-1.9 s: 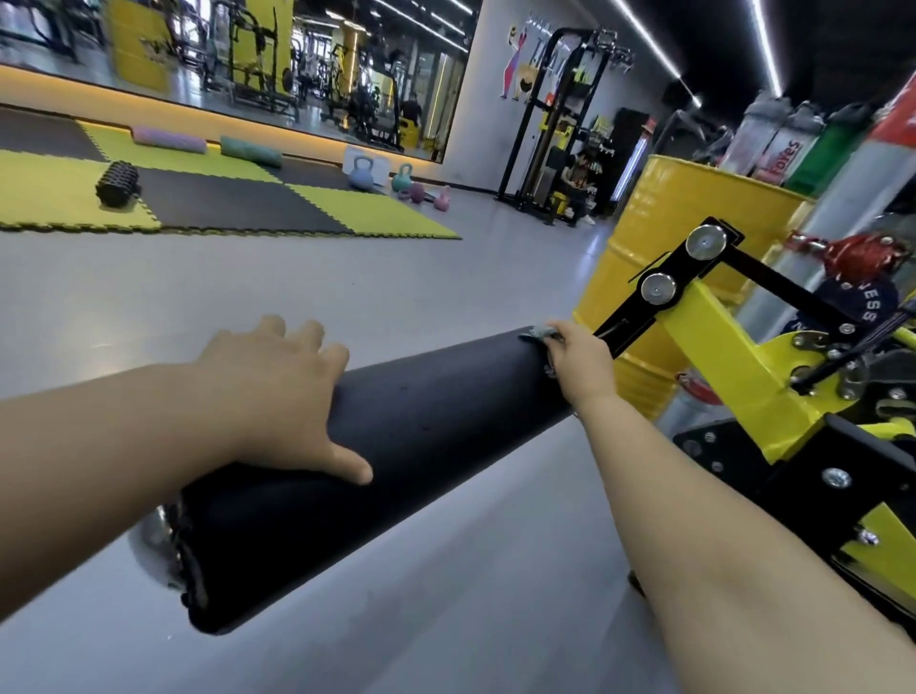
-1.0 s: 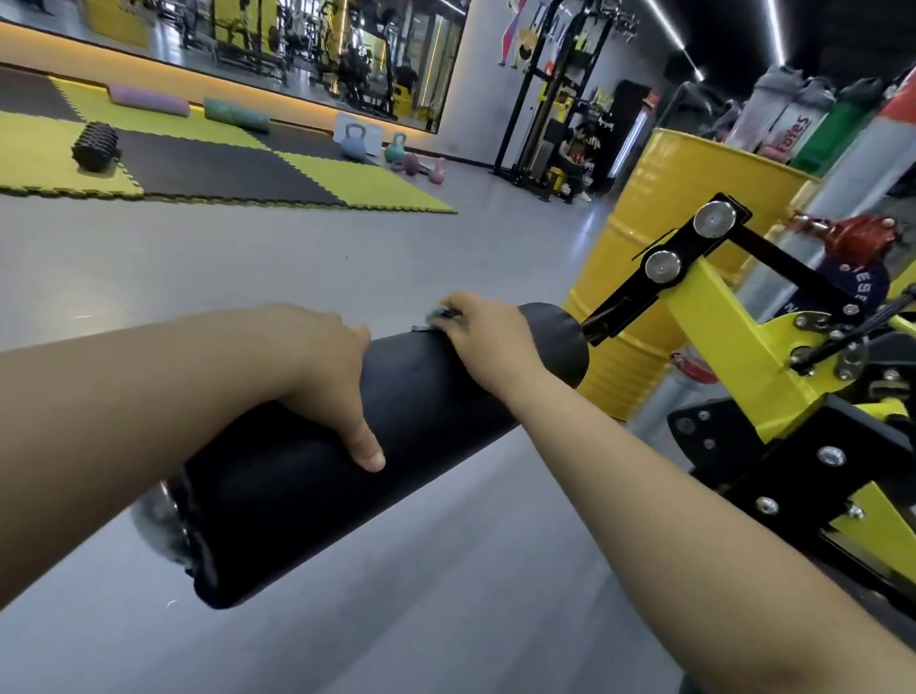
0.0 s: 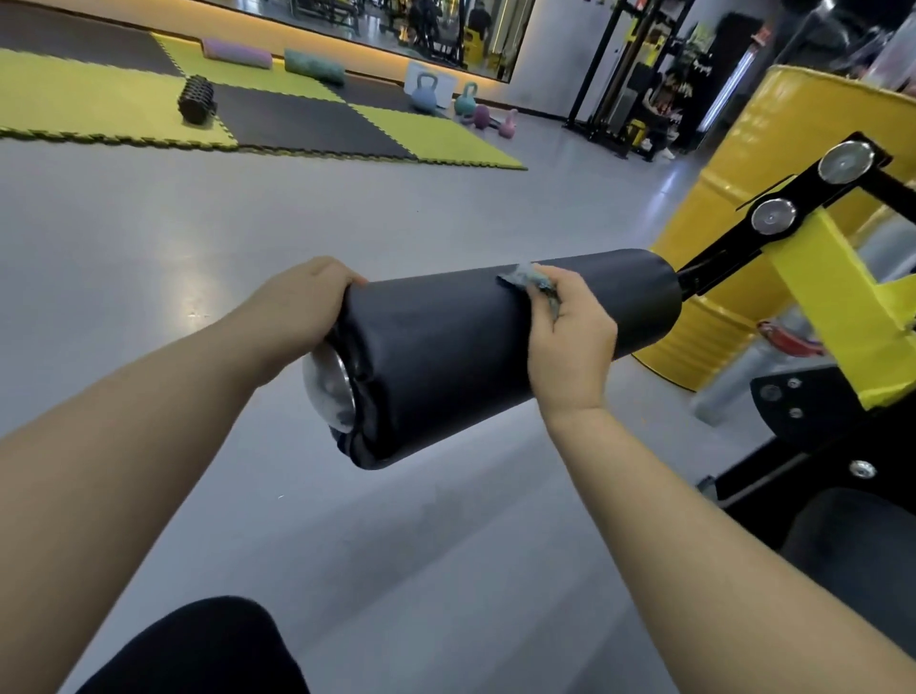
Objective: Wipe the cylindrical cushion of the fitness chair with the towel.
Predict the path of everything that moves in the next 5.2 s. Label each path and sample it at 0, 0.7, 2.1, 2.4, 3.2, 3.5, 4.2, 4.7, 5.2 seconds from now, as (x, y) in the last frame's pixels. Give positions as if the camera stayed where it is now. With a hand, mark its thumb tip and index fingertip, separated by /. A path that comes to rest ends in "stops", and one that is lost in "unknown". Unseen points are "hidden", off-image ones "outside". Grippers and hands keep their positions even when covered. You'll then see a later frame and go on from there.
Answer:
gray-green towel: (531, 280) (356, 337) (394, 321) (530, 287) (418, 306) (363, 314) (492, 287) (556, 284) (670, 267)
left hand: (338, 270)/(376, 290) (318, 288)/(339, 310) (325, 254)/(352, 230) (353, 267)/(358, 210) (317, 268)/(352, 278) (315, 269)/(350, 281) (385, 228)/(394, 249) (545, 343)/(504, 278) (548, 355)/(512, 283)
right hand: (536, 285)/(529, 270) (393, 324)/(369, 312) (409, 325)/(388, 303) (519, 252)/(515, 246) (448, 308)/(421, 293) (383, 313)/(366, 293) (509, 283)/(493, 273) (581, 284)/(564, 274) (652, 257)/(655, 267)

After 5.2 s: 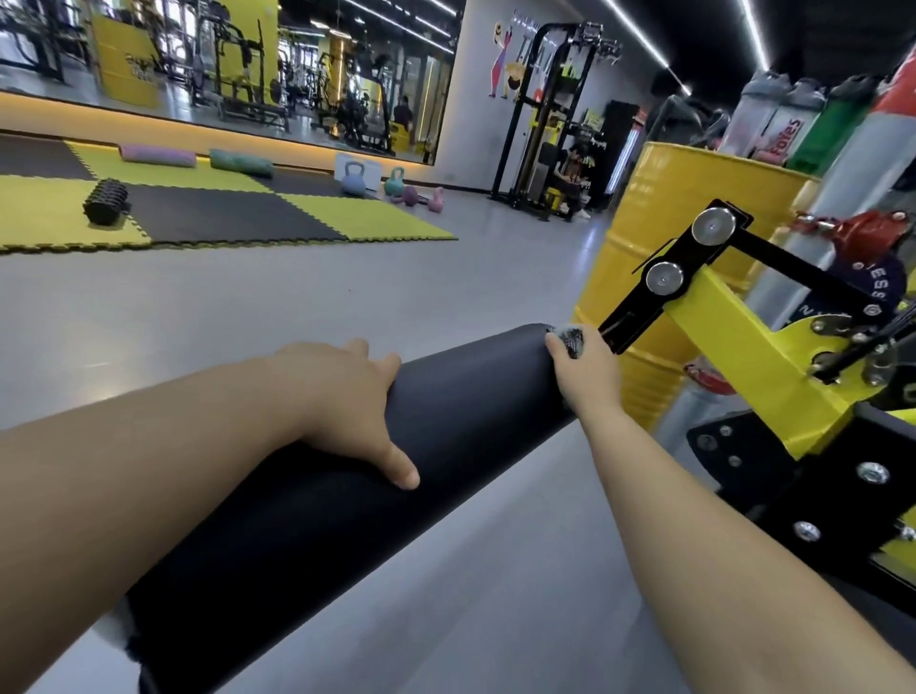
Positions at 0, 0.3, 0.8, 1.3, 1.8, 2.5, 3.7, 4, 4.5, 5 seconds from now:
gray-green towel: (571, 342) (444, 390) (467, 358) (477, 347) (457, 365) (306, 398) (122, 679) (393, 426) (446, 379) (436, 390)
black cylindrical cushion: (379, 472) (388, 475) (370, 476) (366, 473) (371, 476) (361, 477) (367, 470) (358, 481) (345, 489) (334, 502)
left hand: (426, 484)/(389, 393) (430, 512)/(404, 394) (424, 516)/(409, 405) (425, 524)/(419, 408) (460, 492)/(443, 423) (152, 438)/(216, 459) (156, 440)/(211, 459) (155, 442)/(207, 467) (130, 449)/(215, 431) (56, 474)/(136, 447)
right hand: (552, 335)/(558, 343) (467, 400)/(427, 370) (473, 360)/(456, 326) (477, 347)/(471, 330) (460, 368)/(456, 346) (309, 394)/(304, 371) (155, 640)/(111, 645) (413, 430)/(367, 385) (454, 389)/(424, 347) (453, 386)/(414, 360)

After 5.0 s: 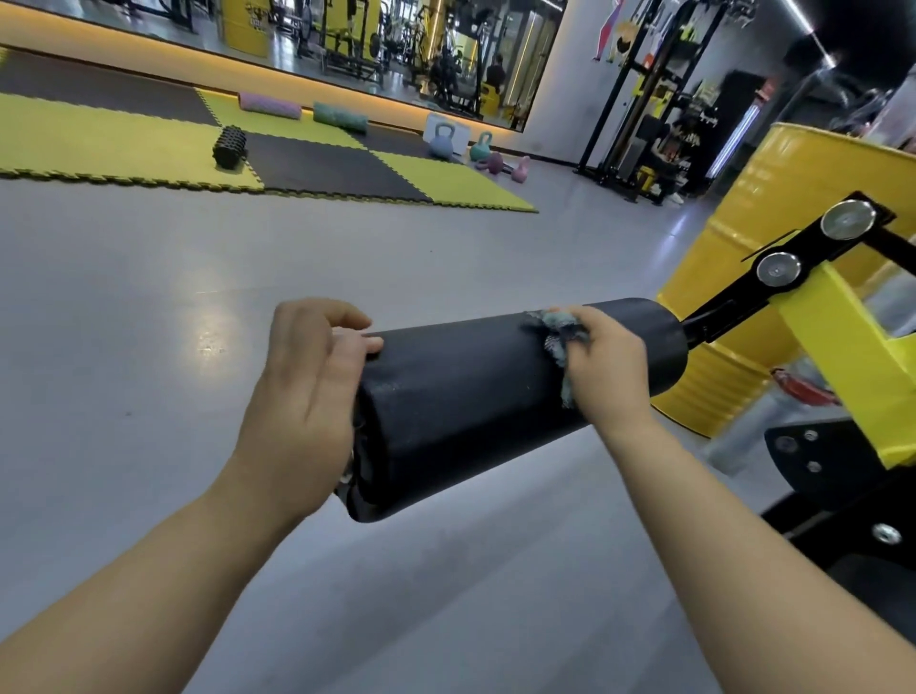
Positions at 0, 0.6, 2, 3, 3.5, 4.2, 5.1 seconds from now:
gray-green towel: (560, 336) (528, 307) (608, 318) (634, 311) (592, 329) (434, 327) (479, 322)
left hand: (348, 336)/(372, 333) (324, 324)/(369, 338) (520, 377)/(492, 319) (517, 392)/(486, 328) (527, 377)/(487, 317) (346, 323)/(358, 361) (345, 311)/(363, 319)
right hand: (575, 335)/(545, 308) (520, 305)/(512, 302) (614, 323)/(603, 314) (639, 316)/(621, 311) (607, 316)/(598, 312) (453, 300)/(448, 316) (469, 308)/(487, 327)

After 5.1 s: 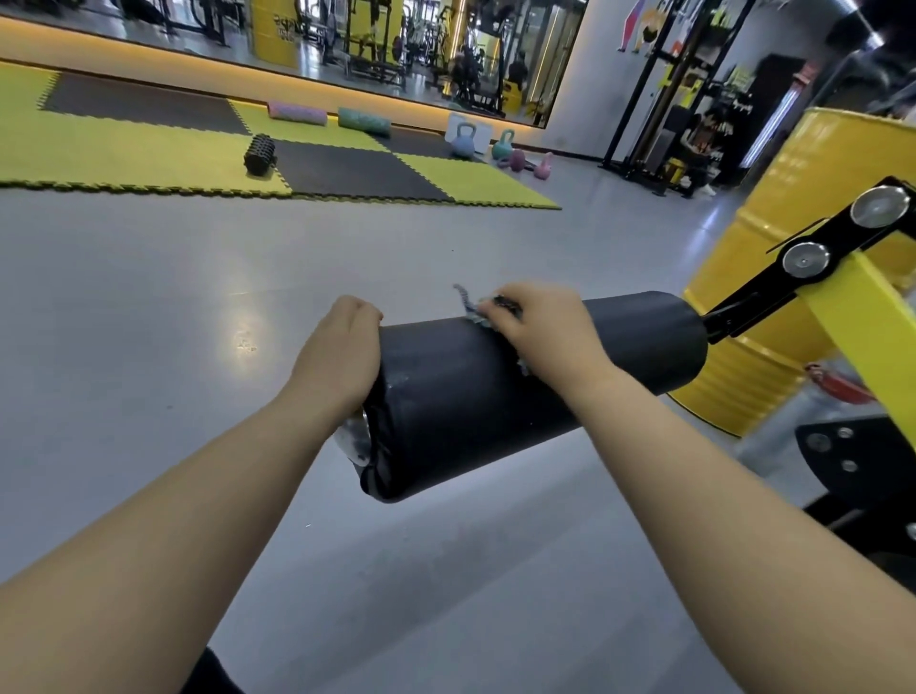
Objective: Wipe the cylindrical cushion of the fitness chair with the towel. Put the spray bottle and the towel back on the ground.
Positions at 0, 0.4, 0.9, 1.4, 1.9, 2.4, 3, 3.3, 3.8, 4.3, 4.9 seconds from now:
gray-green towel: (491, 315) (396, 327) (410, 340) (619, 316) (672, 303) (682, 382) (621, 379) (552, 401) outside outside outside
black cylindrical cushion: (525, 379) (529, 379) (526, 380) (521, 387) (518, 387) (524, 385) (528, 397) (531, 371) (540, 356) (540, 356) hidden
left hand: (363, 305)/(380, 313) (376, 332)/(375, 289) (394, 387)/(400, 341) (565, 352)/(544, 301) (596, 416)/(597, 295) (590, 397)/(574, 311) (584, 359)/(551, 306) (554, 349)/(525, 314) (791, 272)/(750, 307) outside outside
right hand: (480, 301)/(499, 320) (394, 331)/(387, 322) (395, 334)/(397, 333) (629, 297)/(619, 315) (682, 296)/(674, 313) (704, 383)/(675, 387) (619, 388)/(624, 371) (557, 411)/(541, 398) (900, 383)/(897, 362) outside outside

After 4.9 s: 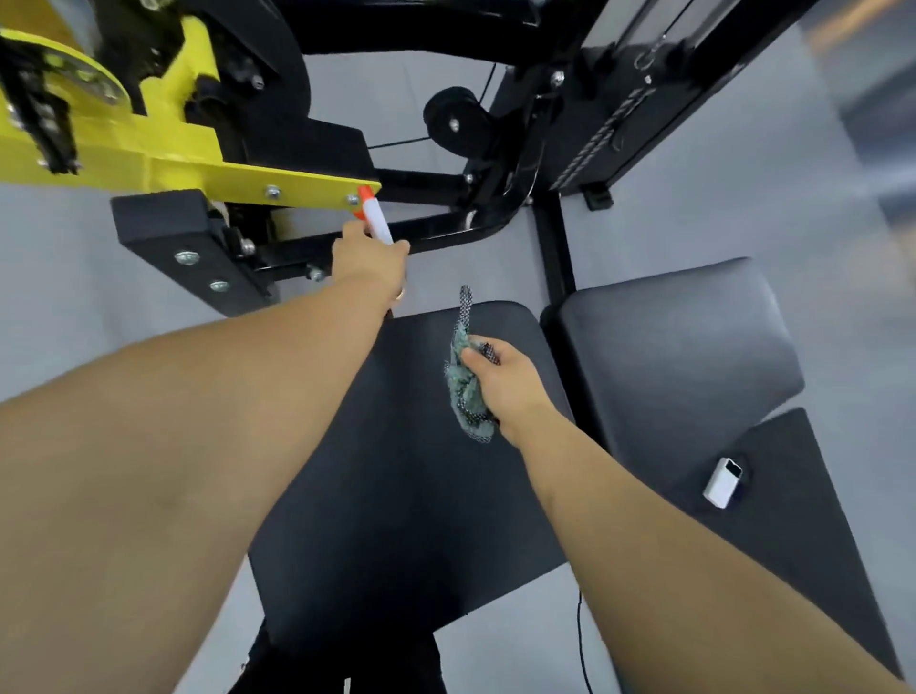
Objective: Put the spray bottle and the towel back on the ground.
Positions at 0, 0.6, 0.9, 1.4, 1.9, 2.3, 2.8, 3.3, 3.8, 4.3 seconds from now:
gray-green towel: (468, 389) (624, 559) outside outside outside outside outside (624, 561) (602, 564) (602, 564)
pink spray bottle with white and orange nozzle: (382, 246) (428, 300) (560, 450) (695, 614) (673, 603) (628, 664) (590, 651) (526, 545) (489, 513) (478, 491)
translucent plastic bag: (577, 521) (577, 521) (577, 521) (577, 521) (577, 521) (577, 521) (577, 521) (577, 521) (555, 486) (548, 481)
left hand: (404, 238)/(371, 230) (459, 323)/(477, 328) (640, 486)/(650, 503) outside/(791, 690) (784, 685)/(762, 664) outside outside (546, 563)/(549, 560) (506, 528)/(502, 525) (500, 513)/(499, 507)
right hand: (464, 350)/(459, 342) (527, 429)/(523, 414) (675, 535)/(667, 517) (741, 632)/(730, 610) (741, 595)/(734, 586) (731, 619)/(713, 596) (678, 607)/(660, 587) (592, 521)/(582, 502) (540, 514)/(535, 495) (525, 498)/(518, 475)

